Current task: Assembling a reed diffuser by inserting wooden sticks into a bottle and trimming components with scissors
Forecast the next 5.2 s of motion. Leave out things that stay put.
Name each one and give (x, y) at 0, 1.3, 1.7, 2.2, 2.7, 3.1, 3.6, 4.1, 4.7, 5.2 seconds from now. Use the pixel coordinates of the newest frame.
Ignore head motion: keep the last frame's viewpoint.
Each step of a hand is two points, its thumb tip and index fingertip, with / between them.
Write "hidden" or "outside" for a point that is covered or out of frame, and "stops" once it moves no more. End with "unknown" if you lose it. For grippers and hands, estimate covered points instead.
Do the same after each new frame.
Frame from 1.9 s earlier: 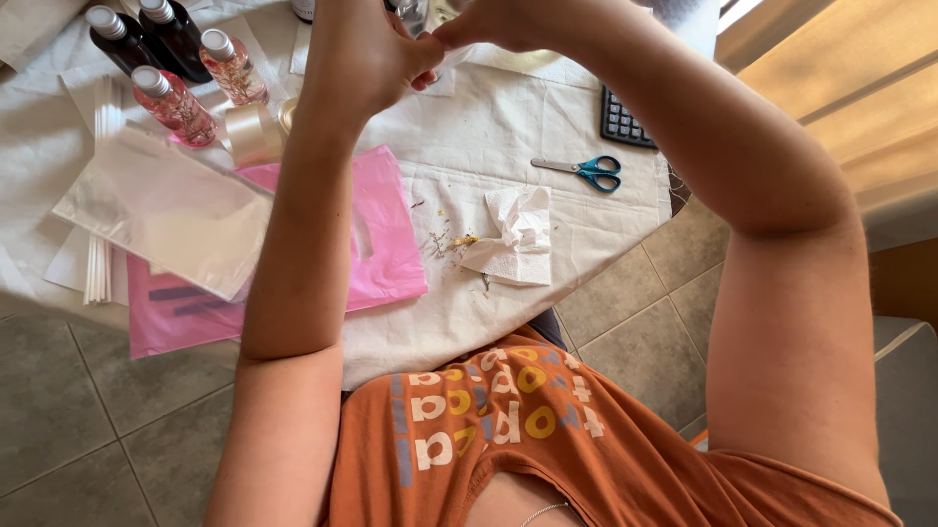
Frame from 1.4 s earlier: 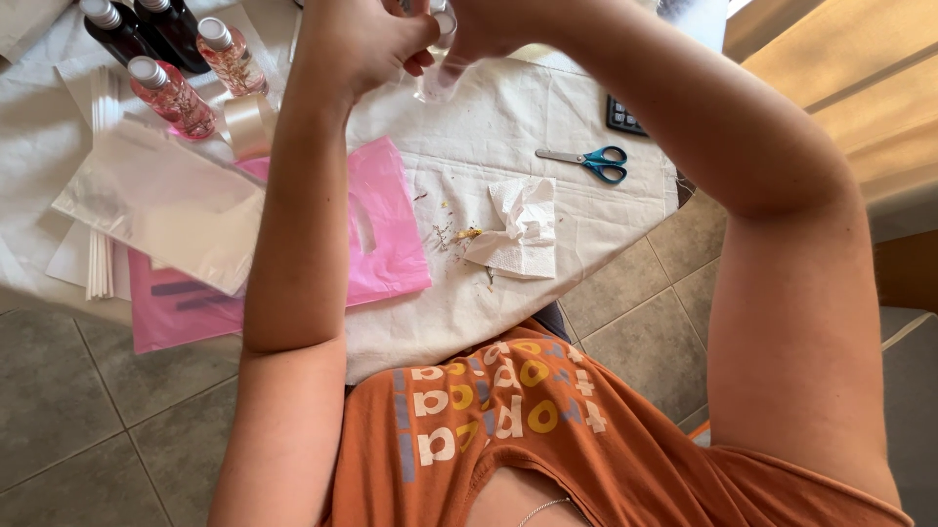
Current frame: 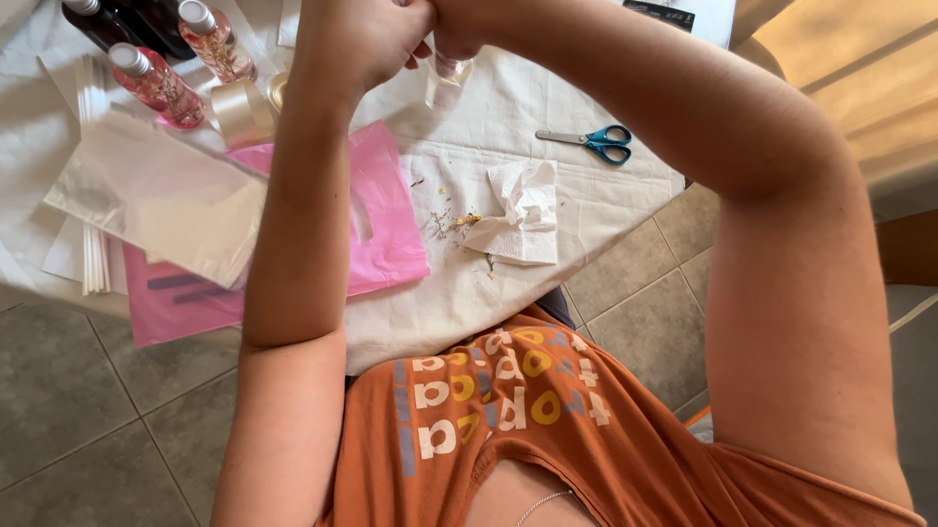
clear cellophane bag: (446, 81) (453, 70) (451, 74) (446, 45) stops
left hand: (418, 22)/(423, 46) (409, 94)/(400, 87) (401, 98)/(397, 83) (240, 214)/(262, 221) outside outside outside outside outside outside
right hand: (443, 75)/(436, 54) (475, 65)/(478, 39) (451, 67)/(468, 24) (562, 121)/(563, 131) (561, 154)/(560, 176) stops

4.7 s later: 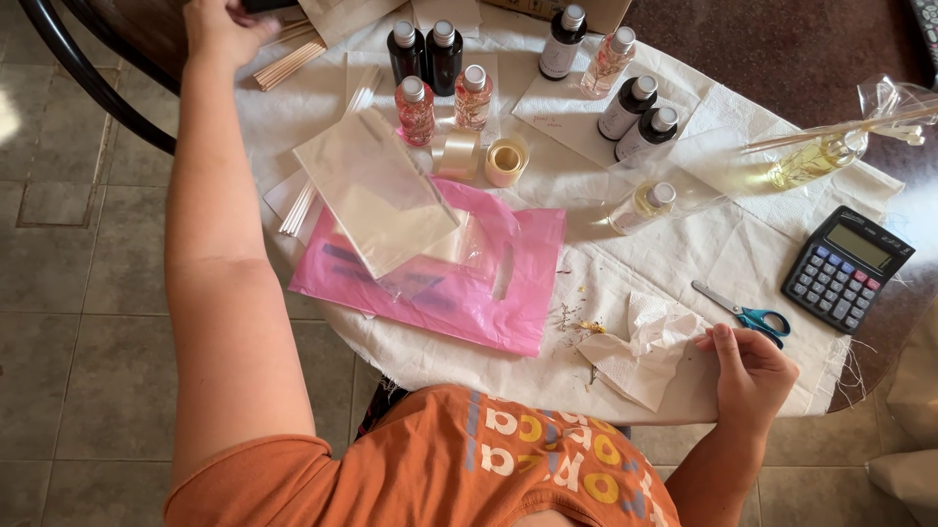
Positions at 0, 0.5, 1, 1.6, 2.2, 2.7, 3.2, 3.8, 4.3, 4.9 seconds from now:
banded bundle of wooden reeds: (289, 64) (289, 64) (289, 64) (289, 64) (289, 64) (289, 64) (289, 64) (281, 47) (259, 22) (241, 54)
small bunch of loose wooden reeds: hidden (238, 31) (148, 92) (550, 357) (862, 320) (865, 302) (853, 299) (839, 301) (838, 301) (831, 303)
left hand: (279, 29)/(250, 19) (244, 36)/(237, 35) (51, 147)/(66, 153) (503, 366)/(507, 357) (176, 60)/(220, 49) outside unknown
right hand: (720, 324)/(710, 341) (719, 322)/(708, 339) (732, 329)/(718, 343) (581, 370)/(573, 364) (795, 350)/(764, 364) (791, 346)/(758, 346) (783, 346)/(750, 346) (777, 344)/(746, 345) stops

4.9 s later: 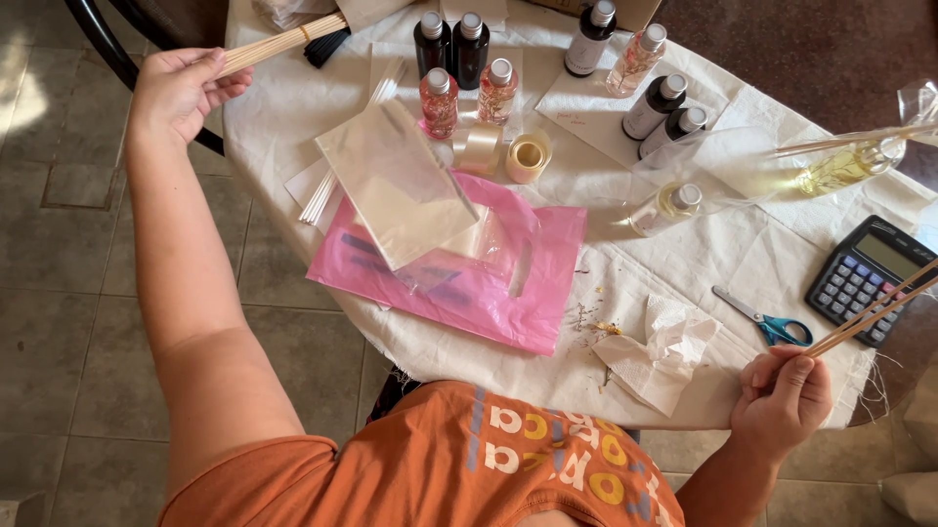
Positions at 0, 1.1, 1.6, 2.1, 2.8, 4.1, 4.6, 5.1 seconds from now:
banded bundle of wooden reeds: (278, 45) (249, 74) (452, 281) (676, 252) (721, 240) (701, 270) (677, 251) (678, 253)
small bunch of loose wooden reeds: (871, 318) (527, 144) (473, 159) (669, 194) (692, 230) (693, 276) (677, 266) (668, 271)
left hand: (228, 54)/(235, 53) (179, 67)/(192, 76) (354, 112)/(345, 114) (667, 158)/(659, 149) (717, 280)/(710, 292) (702, 299)/(709, 294) (682, 292)/(677, 277) (673, 291)/(674, 281)
right hand: (807, 355)/(772, 355) (583, 247)/(557, 239) (543, 254)/(520, 263) (661, 286)/(631, 279) (695, 300)/(690, 265) (737, 256)/(722, 247) (702, 258)/(688, 250) (694, 261)/(684, 254)

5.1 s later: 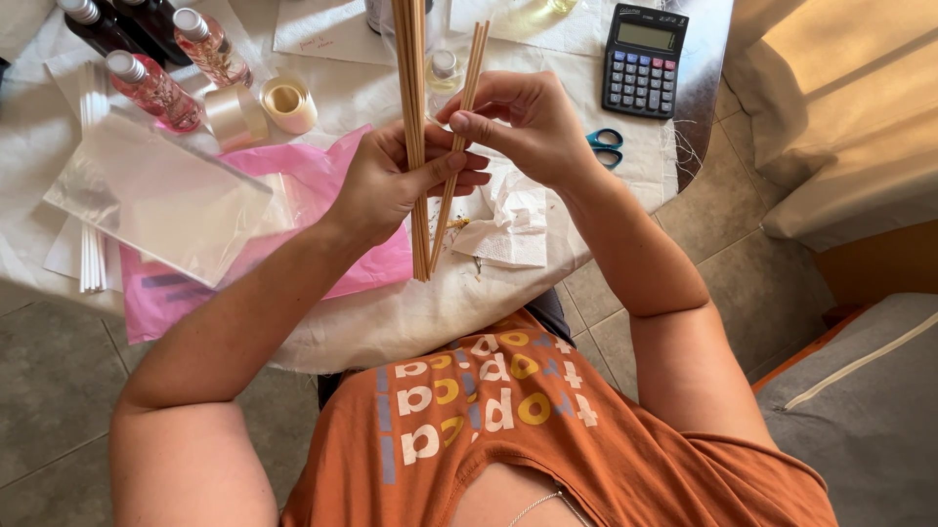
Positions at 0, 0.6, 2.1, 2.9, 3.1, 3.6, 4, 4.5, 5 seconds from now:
banded bundle of wooden reeds: (415, 117) (369, 114) outside outside outside (0, 132) (15, 158) stops
small bunch of loose wooden reeds: (459, 143) (501, 98) (477, 113) stops
left hand: (461, 157)/(458, 148) (407, 129)/(427, 125) (83, 156)/(109, 139) (127, 140)/(164, 129) outside (42, 139)/(27, 117) (200, 303)/(201, 232) (324, 295)/(349, 280) (334, 280)/(352, 254)
right hand: (453, 119)/(450, 118) (527, 74)/(528, 76) (557, 150)/(559, 150) (548, 154)/(546, 155) (553, 156)/(553, 159) (585, 151)/(585, 155) (585, 155)/(587, 158) (521, 210)/(521, 181) (508, 122)/(498, 95)

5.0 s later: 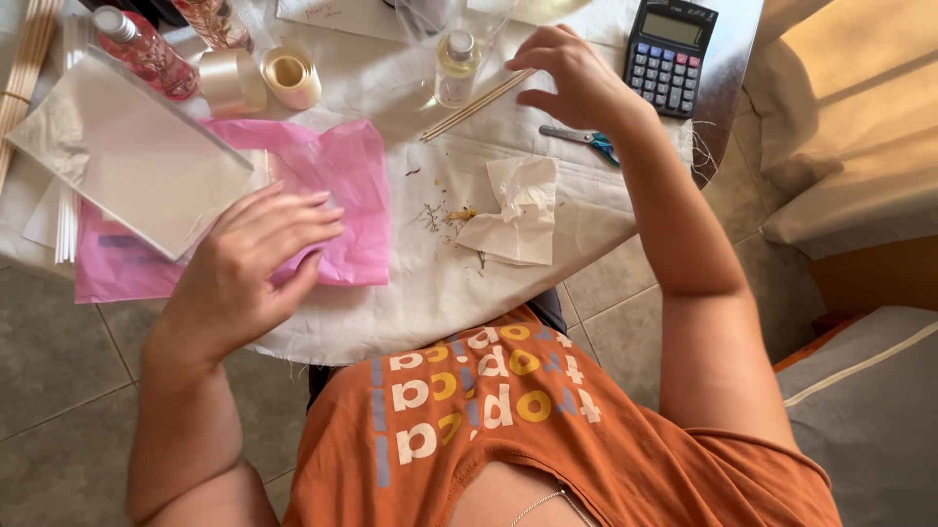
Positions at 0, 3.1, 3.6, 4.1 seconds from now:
small bunch of loose wooden reeds: (491, 97) (419, 36) stops
roll of clear tape: (292, 79) (292, 79) (305, 57) (300, 81)
left hand: (326, 260)/(346, 234) (277, 27)/(273, 42) (266, 81)/(296, 68) (210, 58)/(202, 47)
right hand: (517, 103)/(509, 74) (610, 57)/(618, 28) (536, 160)/(534, 150) (527, 172)/(527, 164)

